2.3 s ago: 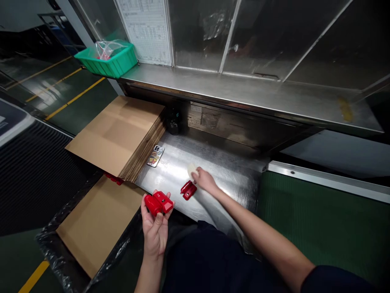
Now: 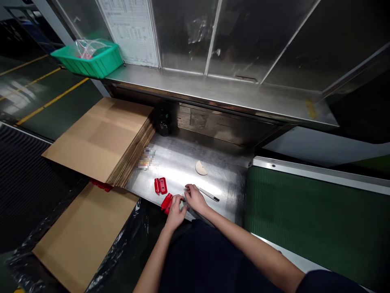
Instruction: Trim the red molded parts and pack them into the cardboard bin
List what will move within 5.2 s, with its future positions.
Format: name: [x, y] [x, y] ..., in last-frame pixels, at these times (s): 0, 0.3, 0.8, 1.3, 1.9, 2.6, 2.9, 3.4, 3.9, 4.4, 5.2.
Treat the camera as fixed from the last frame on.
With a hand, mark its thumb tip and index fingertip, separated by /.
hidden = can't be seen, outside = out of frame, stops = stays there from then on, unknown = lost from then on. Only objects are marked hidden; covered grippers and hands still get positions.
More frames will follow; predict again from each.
red molded plastic part: [167, 203] [175, 196] [172, 195] [179, 212] [178, 225] [189, 249] [191, 251] [193, 249] [194, 257] [195, 261] [192, 247]
slim metal utility knife: [208, 194] [208, 194] [208, 194] [208, 194] [203, 191] [197, 221] [195, 227] [195, 226] [196, 235] [197, 240] [199, 192]
left hand: [186, 205]/[185, 198] [196, 215]/[197, 208] [167, 218]/[165, 218] [180, 233]/[172, 196] [182, 243]/[173, 207] [199, 280]/[180, 218] [202, 284]/[181, 219] [204, 281]/[183, 218] [205, 290]/[186, 225] outside/[189, 229] [204, 276]/[179, 215]
right hand: [187, 192]/[186, 187] [185, 190]/[186, 184] [172, 205]/[174, 184] [185, 236]/[178, 190] [203, 192]/[203, 188] [199, 222]/[207, 228] [197, 230]/[206, 234] [198, 229]/[204, 233] [199, 240]/[206, 240] [199, 245]/[207, 245] [196, 196]/[197, 199]

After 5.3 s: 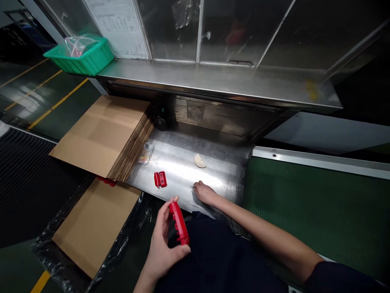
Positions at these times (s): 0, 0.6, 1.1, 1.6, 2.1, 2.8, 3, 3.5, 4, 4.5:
red molded plastic part: [179, 223] [158, 210] [150, 207] [150, 207] [147, 211] [138, 195] [136, 181] [142, 186] [159, 217] [166, 271]
beige half-round pad: [199, 161] [195, 163] [166, 200] [166, 201] [162, 206] [154, 195] [153, 184] [185, 162] stops
orange air blow gun: hidden hidden hidden hidden hidden hidden hidden hidden [229, 231] [248, 281]
left hand: [189, 248]/[171, 203] [153, 215]/[150, 200] [161, 211]/[141, 198] [161, 212]/[141, 198] [158, 214]/[140, 202] [146, 201]/[132, 186] [140, 186]/[130, 174] [130, 189]/[146, 175] [155, 223]/[162, 200] [171, 280]/[166, 261]
right hand: [195, 189]/[196, 188] [193, 169]/[196, 167] [169, 207]/[169, 204] [169, 210]/[169, 206] [167, 211]/[166, 207] [155, 201]/[154, 194] [152, 188]/[154, 182] [185, 172]/[190, 170] [222, 230]/[226, 230] [249, 287]/[245, 274]

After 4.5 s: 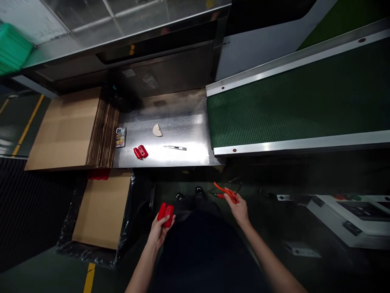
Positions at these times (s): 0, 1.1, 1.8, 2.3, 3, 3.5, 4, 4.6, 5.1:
red molded plastic part: [166, 214] [187, 228] [187, 218] [171, 207] [113, 182] hidden hidden hidden hidden
orange air blow gun: [227, 193] [215, 213] [222, 206] [219, 175] [193, 188] [169, 194] [160, 188] [168, 193] [203, 211]
left hand: [170, 217]/[165, 209] [187, 234]/[185, 225] [185, 218]/[186, 216] [172, 210]/[171, 206] [115, 185]/[116, 183] unknown
right hand: [226, 194]/[225, 191] [216, 224]/[225, 220] [222, 214]/[227, 213] [216, 176]/[217, 173] [189, 187]/[188, 189] [160, 193]/[169, 195] [152, 189]/[160, 193] [160, 193]/[166, 197] [195, 212]/[198, 212]

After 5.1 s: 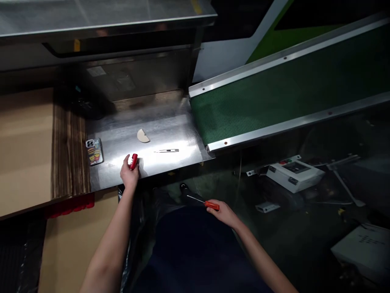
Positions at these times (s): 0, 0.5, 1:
red molded plastic part: [133, 161] [176, 212] [180, 224]
orange air blow gun: [211, 205] [216, 211] [208, 186]
left hand: [137, 164]/[128, 155] [180, 212]/[179, 209] [179, 230]/[180, 221]
right hand: [206, 208]/[206, 207] [215, 218]/[225, 216] [208, 198]/[218, 194]

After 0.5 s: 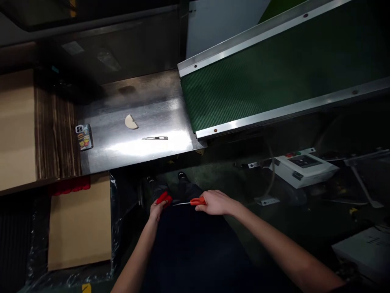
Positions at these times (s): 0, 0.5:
red molded plastic part: [164, 199] [164, 210]
orange air blow gun: [197, 201] [191, 176]
left hand: [168, 199]/[167, 196] [162, 216]/[164, 207]
right hand: [195, 208]/[206, 206] [188, 187]/[200, 185]

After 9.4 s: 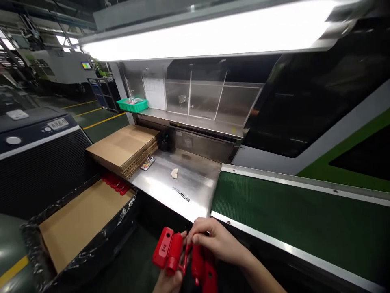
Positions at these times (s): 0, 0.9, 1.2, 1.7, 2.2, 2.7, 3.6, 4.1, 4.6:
red molded plastic part: [168, 250] [155, 179] [143, 171] [145, 169] [135, 173] [134, 178] [193, 197] [259, 238] [230, 254]
red molded plastic part: [204, 266] [173, 187] [158, 181] [156, 182] [147, 183] [197, 192] [200, 186] stops
thin red plastic sprue: [185, 259] [165, 181] [152, 175] [151, 170] [139, 178] [137, 184] [204, 209] hidden hidden
left hand: [176, 269]/[182, 237] [155, 182]/[161, 177] [143, 174]/[149, 171] [142, 167]/[150, 170] [129, 173]/[142, 174] [130, 182]/[138, 178] [194, 208]/[200, 193] [260, 257]/[267, 233] [214, 242]/[247, 291]
right hand: [191, 240]/[186, 246] [177, 188]/[179, 177] [152, 191]/[166, 178] [151, 188]/[162, 175] [144, 184]/[149, 181] [190, 192]/[205, 193] [204, 203]/[200, 212] unknown

